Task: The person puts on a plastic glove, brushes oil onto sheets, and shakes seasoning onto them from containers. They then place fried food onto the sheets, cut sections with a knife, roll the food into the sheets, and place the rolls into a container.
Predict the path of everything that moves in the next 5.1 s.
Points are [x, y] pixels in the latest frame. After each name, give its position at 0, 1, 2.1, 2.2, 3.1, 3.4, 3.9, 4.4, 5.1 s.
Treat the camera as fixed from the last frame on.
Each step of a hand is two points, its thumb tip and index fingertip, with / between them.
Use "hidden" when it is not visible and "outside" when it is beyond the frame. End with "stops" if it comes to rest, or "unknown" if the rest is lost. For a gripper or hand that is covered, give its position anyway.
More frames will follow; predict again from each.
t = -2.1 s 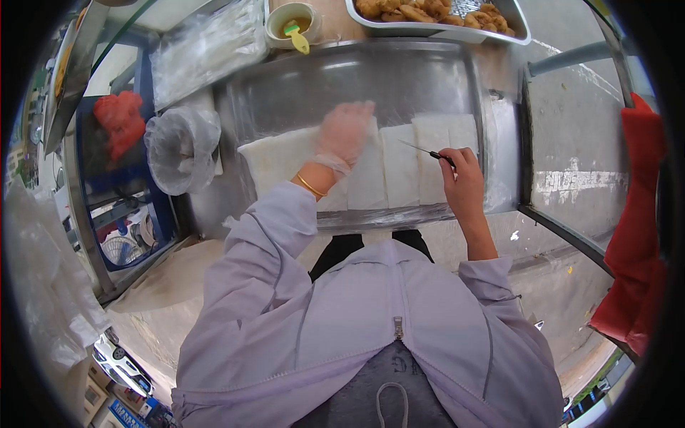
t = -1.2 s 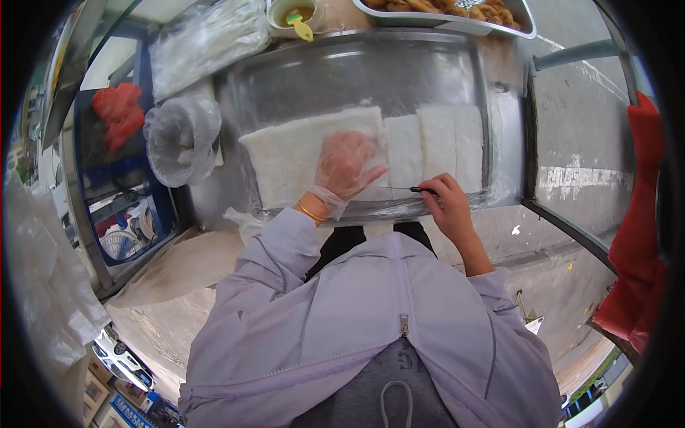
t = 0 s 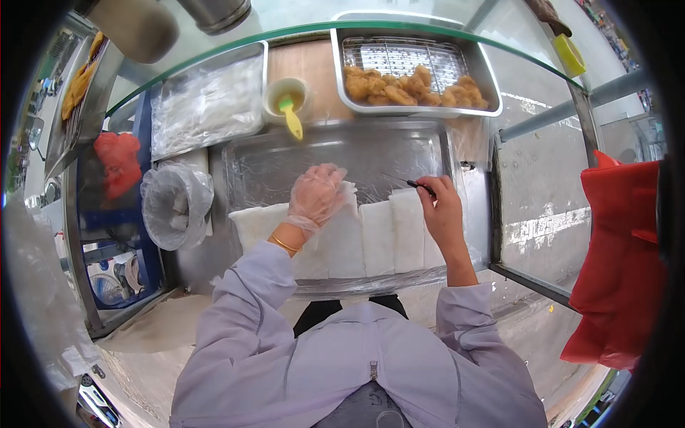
small black-handled knife: [410, 183] [366, 226] [335, 274] [335, 272] [349, 230] [352, 224] [351, 275] [344, 272] [350, 234]
fried food piece for a roll: hidden [329, 211] [311, 227] [311, 227] [310, 219] [312, 207] [295, 173] [307, 231] [315, 224]
left hand: [344, 203]/[344, 177] [243, 229]/[235, 212] [296, 267]/[296, 263] [302, 272]/[300, 268] [313, 234]/[308, 213] [310, 221]/[312, 199] [306, 184]/[299, 164] [316, 269]/[309, 260] [314, 231]/[306, 216]
right hand: [421, 190]/[420, 183] [376, 234]/[375, 228] [348, 278]/[346, 274] [346, 277]/[345, 272] [362, 237]/[362, 231] [364, 231]/[364, 225] [364, 278]/[363, 272] [357, 277]/[356, 272] [362, 242]/[362, 236]

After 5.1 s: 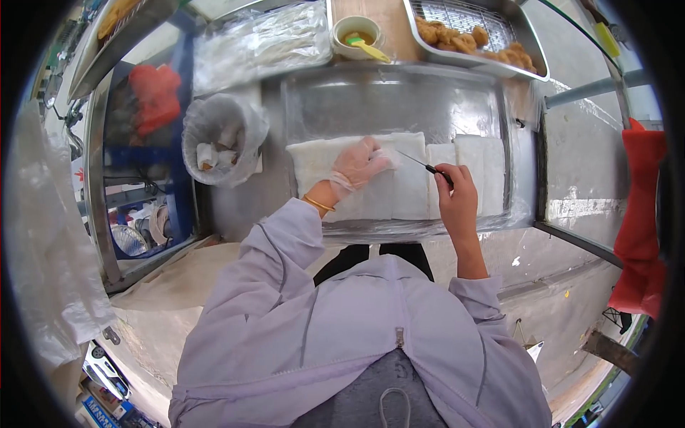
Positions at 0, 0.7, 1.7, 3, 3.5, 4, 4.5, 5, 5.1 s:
small black-handled knife: [427, 167] [447, 167] [474, 124] [396, 201] [376, 215] [371, 205] [388, 166] [388, 171] [394, 178]
fried food piece for a roll: hidden hidden [450, 96] [326, 154] [340, 163] [338, 160] [342, 160] [340, 149] [338, 143]
left hand: [384, 166]/[374, 150] [389, 159]/[385, 136] [256, 140]/[236, 131] [324, 161]/[324, 147] [341, 174]/[349, 160] [337, 203]/[334, 198] [343, 175]/[349, 158] [342, 157]/[341, 140] [343, 152]/[341, 131]
right hand: [438, 175]/[438, 169] [458, 172]/[458, 166] [479, 132]/[477, 126] [408, 206]/[407, 201] [390, 220]/[389, 214] [384, 211]/[383, 205] [398, 174]/[399, 168] [400, 178]/[400, 173] [405, 186]/[406, 180]

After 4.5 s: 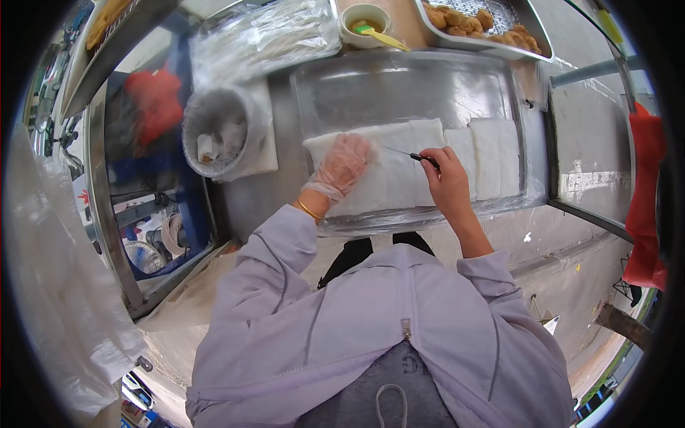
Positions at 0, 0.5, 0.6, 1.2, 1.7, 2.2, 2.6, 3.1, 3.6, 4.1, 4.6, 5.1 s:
small black-handled knife: [412, 155] [411, 160] [417, 166] [414, 187] [413, 204] [410, 201] [400, 205] [404, 203] [399, 172] [405, 152] [412, 143] [448, 153]
fried food piece for a roll: [362, 151] [360, 141] [358, 134] [361, 127] [351, 110] [365, 130] [368, 173] [368, 172] [368, 172] [365, 151] [363, 138] [240, 96]
left hand: [364, 167]/[370, 149] [362, 148]/[360, 131] [363, 143]/[360, 122] [363, 122]/[365, 101] [354, 114]/[351, 98] [372, 144]/[371, 125] [369, 179]/[368, 166] [369, 204]/[367, 199] [367, 151]/[365, 141] [362, 146]/[361, 130] [368, 136]/[371, 111] [238, 89]/[239, 84]
right hand: [422, 162]/[423, 156] [424, 167]/[423, 161] [429, 173]/[429, 168] [427, 193]/[426, 188] [427, 208]/[426, 202] [423, 206]/[422, 201] [413, 210]/[413, 204] [419, 207]/[417, 202] [414, 177]/[414, 170] [418, 159]/[418, 153] [422, 150]/[423, 144] [458, 160]/[457, 154]

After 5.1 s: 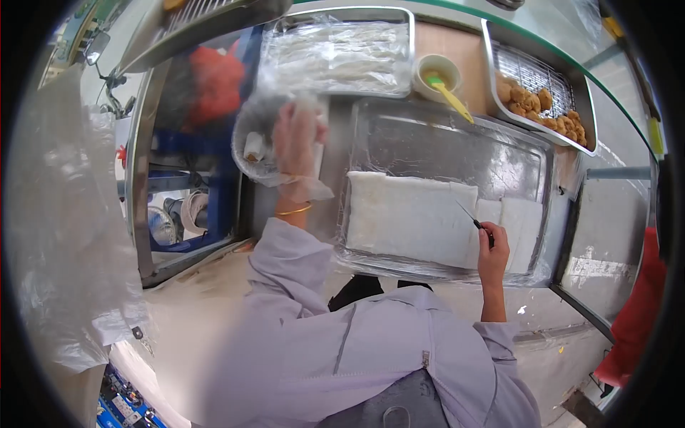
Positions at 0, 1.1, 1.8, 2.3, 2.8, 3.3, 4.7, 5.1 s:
small black-handled knife: [475, 221] [438, 223] [380, 245] [381, 242] [392, 208] [404, 203] [402, 244] [415, 234]
fried food piece for a roll: hidden [416, 199] [364, 196] [361, 194] [363, 185] [371, 187] [365, 206] [365, 206]
left hand: [308, 109]/[309, 102] [414, 199]/[425, 186] [353, 210]/[352, 191] [354, 234]/[352, 230] [373, 183]/[374, 173] [370, 195]/[371, 173] [367, 249]/[365, 240] [367, 234]/[366, 229]
right hand: [483, 231]/[483, 225] [447, 228]/[444, 222] [392, 249]/[391, 245] [393, 248]/[393, 242] [404, 215]/[405, 209] [414, 211]/[415, 206] [414, 250]/[414, 244] [425, 243]/[425, 238]

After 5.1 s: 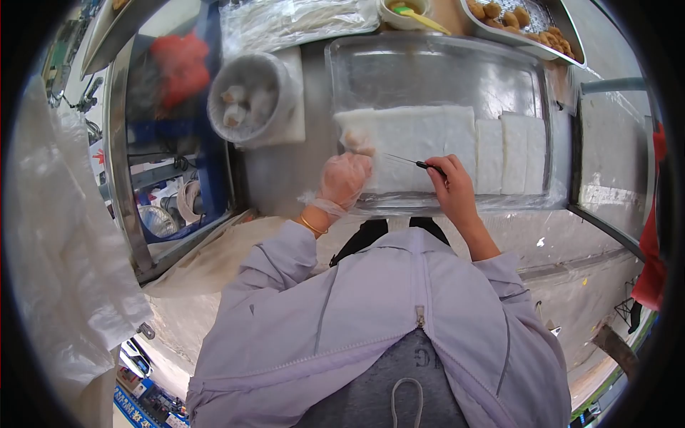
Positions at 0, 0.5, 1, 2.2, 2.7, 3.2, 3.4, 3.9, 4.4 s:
small black-handled knife: [417, 163] [410, 160] [400, 153] [394, 133] [451, 48] outside outside [441, 20] [478, 47]
yellow and green oil brush: [423, 19] [423, 19] [423, 19] [423, 19] [424, 19] outside outside outside [461, 19]
fried food piece for a roll: [358, 141] [358, 141] [358, 142] [357, 121] [362, 96] [246, 76] [247, 75] [255, 75] [255, 75]
left hand: [367, 175]/[365, 169] [369, 183]/[368, 180] [367, 150]/[368, 135] [368, 138]/[363, 118] [367, 109]/[364, 86] [267, 71]/[253, 69] [278, 82]/[262, 74] [346, 166]/[344, 146] [377, 184]/[381, 179]
right hand: [431, 171]/[429, 165] [424, 167]/[423, 161] [413, 158]/[413, 152] [408, 140]/[407, 133] [428, 49]/[442, 37] outside outside outside [480, 16]/[463, 17]

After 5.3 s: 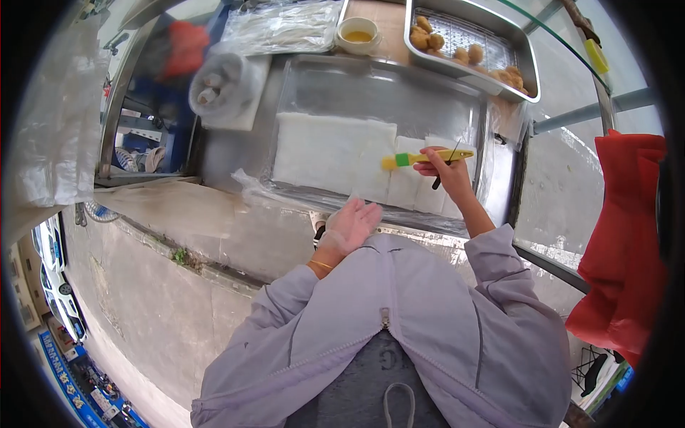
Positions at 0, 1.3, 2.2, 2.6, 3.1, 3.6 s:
small black-handled knife: [444, 171] [505, 182] [416, 134] [370, 124] [304, 158] [363, 62]
yellow and green oil brush: [426, 158] [493, 178] [394, 119] [339, 114] [275, 152] [345, 38]
left hand: [353, 197]/[361, 203] [357, 197]/[365, 199] [309, 187]/[321, 191] [283, 185]/[297, 187] [271, 183]/[287, 185] [273, 180]/[284, 181]
right hand: [430, 150]/[423, 151] [488, 170]/[484, 171] [400, 110]/[394, 111] [349, 103]/[347, 106] [289, 156]/[285, 149] [356, 31]/[352, 33]

